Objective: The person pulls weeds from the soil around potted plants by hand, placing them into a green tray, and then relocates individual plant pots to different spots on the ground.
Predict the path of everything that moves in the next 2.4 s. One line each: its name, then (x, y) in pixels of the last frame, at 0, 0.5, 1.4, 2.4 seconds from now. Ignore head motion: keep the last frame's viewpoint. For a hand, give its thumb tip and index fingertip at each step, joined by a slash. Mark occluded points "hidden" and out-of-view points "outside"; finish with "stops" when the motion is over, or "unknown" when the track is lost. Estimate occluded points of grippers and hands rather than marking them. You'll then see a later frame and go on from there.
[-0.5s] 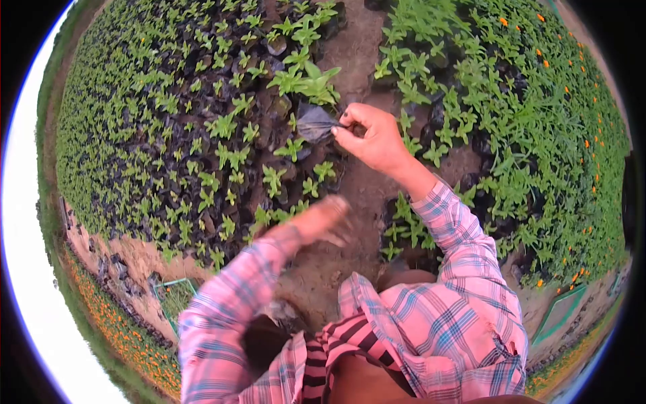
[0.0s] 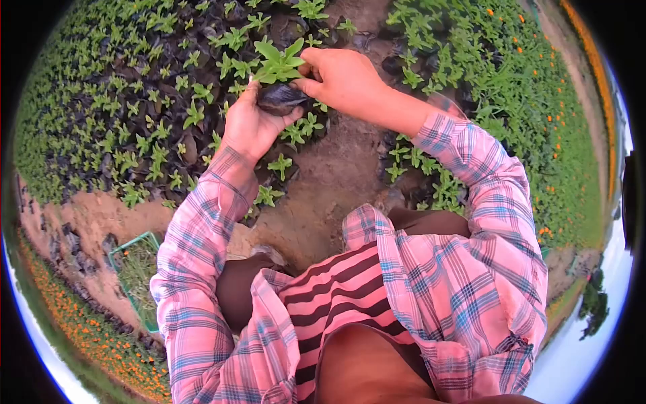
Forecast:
seedling in black plastic pot: (281, 89) (267, 100) hidden hidden
left hand: (254, 79)/(280, 72) (255, 94)/(269, 88) (296, 121)/(308, 121) (273, 145)/(299, 150)
right hand: (300, 81)/(312, 75) (269, 104)/(277, 96) (301, 77)/(301, 83) (289, 181)/(308, 143)

